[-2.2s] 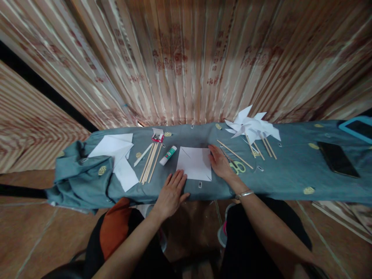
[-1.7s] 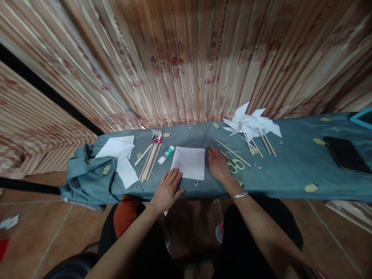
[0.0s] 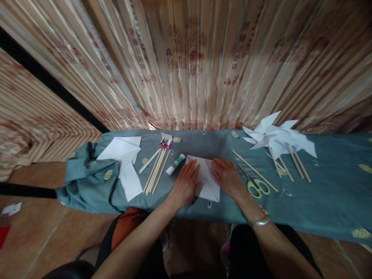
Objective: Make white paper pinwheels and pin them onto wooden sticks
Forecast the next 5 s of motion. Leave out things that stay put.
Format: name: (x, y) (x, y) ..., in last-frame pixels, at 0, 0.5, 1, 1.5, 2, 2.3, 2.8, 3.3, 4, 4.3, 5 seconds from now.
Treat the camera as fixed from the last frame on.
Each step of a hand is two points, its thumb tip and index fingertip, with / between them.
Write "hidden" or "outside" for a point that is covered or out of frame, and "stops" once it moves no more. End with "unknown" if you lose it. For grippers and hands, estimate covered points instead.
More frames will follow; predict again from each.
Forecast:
green and white glue stick: (177, 163) (177, 163) (177, 163) (177, 163) (177, 163) (177, 163) (177, 163) (189, 157) (217, 165) (217, 166) (214, 168)
small white glue stick cap: (170, 170) (170, 170) (170, 170) (170, 170) (170, 170) (170, 170) (174, 167) (178, 164) (176, 163) (175, 163) (173, 161)
left hand: (199, 183)/(201, 167) (201, 185)/(199, 168) (197, 182)/(197, 168) (199, 188)/(204, 181) (200, 188)/(205, 180) (199, 189)/(203, 183) (178, 169)/(174, 158) (183, 165)/(184, 160) (177, 165)/(180, 160) (177, 167)/(179, 157) (208, 181)/(202, 164)
right hand: (215, 170)/(210, 164) (214, 169)/(211, 163) (202, 178)/(195, 172) (202, 174)/(195, 170) (194, 163)/(188, 160) (191, 158)/(185, 156) (212, 165)/(210, 157) (207, 168)/(205, 163) (218, 161)/(209, 162) (217, 163)/(211, 162) (211, 172)/(212, 161)

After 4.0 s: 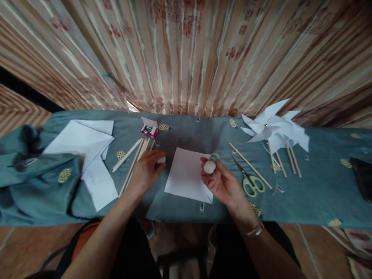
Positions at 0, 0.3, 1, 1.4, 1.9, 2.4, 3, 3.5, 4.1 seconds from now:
green and white glue stick: (212, 163) (212, 164) (210, 168) (198, 170) (190, 164) (190, 166) (190, 167) (202, 168) (214, 168)
left hand: (163, 162)/(167, 155) (163, 164)/(166, 151) (205, 191)/(197, 165) (193, 177)/(187, 166) (182, 165)/(178, 157) (183, 167)/(178, 158) (185, 169)/(180, 159) (197, 179)/(193, 161) (200, 199)/(202, 180)
right hand: (215, 159)/(204, 160) (213, 162)/(206, 159) (208, 175)/(209, 160) (207, 173)/(204, 163) (205, 171)/(203, 165) (204, 172)/(202, 168) (205, 172)/(202, 168) (210, 169)/(205, 166) (206, 170)/(208, 165)

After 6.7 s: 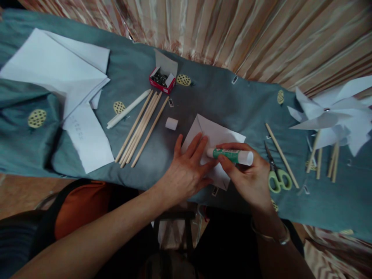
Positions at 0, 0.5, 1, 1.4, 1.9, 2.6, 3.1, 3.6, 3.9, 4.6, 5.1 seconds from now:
green and white glue stick: (230, 156) (234, 155) (234, 151) (231, 148) (226, 150) (226, 155) (232, 155) (233, 150) (242, 142) (268, 141) (262, 139)
left hand: (211, 181)/(217, 159) (210, 181)/(218, 160) (210, 181)/(218, 160) (211, 181)/(218, 159) (210, 182)/(217, 159) (210, 181)/(216, 160) (210, 182)/(218, 160) (210, 182)/(218, 160) (209, 182)/(218, 160) (189, 141)/(199, 117) (182, 129)/(186, 120)
right hand: (220, 156)/(221, 148) (223, 155)/(225, 147) (223, 153)/(226, 144) (221, 150)/(224, 142) (216, 151)/(218, 143) (217, 156)/(218, 148) (222, 155)/(224, 148) (222, 152)/(225, 143) (241, 141)/(237, 137) (284, 138)/(263, 137) (273, 138)/(259, 140)

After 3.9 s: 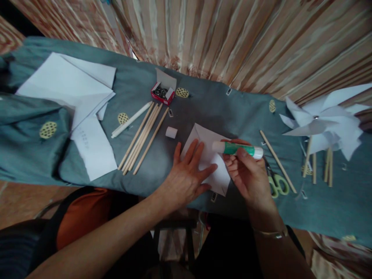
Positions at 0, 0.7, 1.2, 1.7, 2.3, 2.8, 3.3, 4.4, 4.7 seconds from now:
green and white glue stick: (237, 150) (260, 149) (255, 147) (257, 152) (237, 161) (234, 161) (234, 164) (171, 138) (173, 141)
small white glue stick cap: (171, 133) (176, 133) (179, 133) (191, 140) (211, 153) (212, 152) (214, 155) (159, 145) (159, 150)
left hand: (208, 188)/(216, 167) (188, 149)/(197, 127) (181, 138)/(185, 129) (210, 160)/(202, 137) (218, 162)/(208, 145) (219, 161)/(210, 145) (215, 162)/(212, 143) (165, 145)/(161, 135) (205, 193)/(209, 180)
right hand: (236, 148)/(232, 145) (275, 145)/(256, 145) (265, 146)/(253, 147) (262, 157)/(256, 148) (241, 167)/(239, 156) (236, 166)/(232, 156) (231, 170)/(232, 159) (242, 162)/(236, 155) (239, 173)/(227, 167)

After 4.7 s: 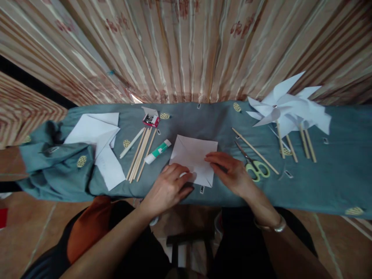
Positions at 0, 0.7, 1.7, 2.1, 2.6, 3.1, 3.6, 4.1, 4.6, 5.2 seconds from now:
left hand: (191, 186)/(192, 175) (190, 184)/(195, 180) (191, 182)/(196, 176) (192, 180)/(196, 176) (192, 180)/(196, 176) (191, 179)/(196, 174) (191, 179)/(196, 174) (192, 179)/(195, 174) (192, 178)/(196, 175) (181, 170)/(189, 170)
right hand: (213, 165)/(204, 162) (210, 175)/(201, 170) (199, 167)/(198, 168) (198, 167)/(197, 166) (198, 167)/(197, 166) (198, 166)/(196, 166) (197, 166)/(190, 163) (200, 168)/(188, 163) (209, 150)/(203, 138) (221, 164)/(220, 153)

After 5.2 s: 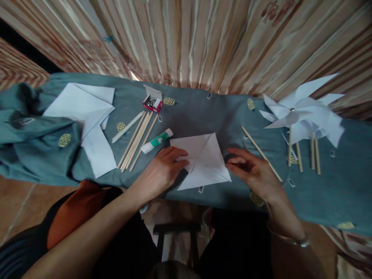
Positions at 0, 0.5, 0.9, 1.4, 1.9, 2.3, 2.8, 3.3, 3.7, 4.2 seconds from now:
left hand: (181, 165)/(190, 166) (230, 270)/(245, 252) unknown
right hand: (226, 164)/(225, 151) (230, 167)/(227, 166) (229, 171)/(224, 168) (223, 177)/(221, 173) (218, 183)/(211, 174) (204, 173)/(204, 174) (199, 168)/(197, 171) (199, 168)/(197, 168) (199, 168)/(196, 167) (200, 169)/(188, 164)

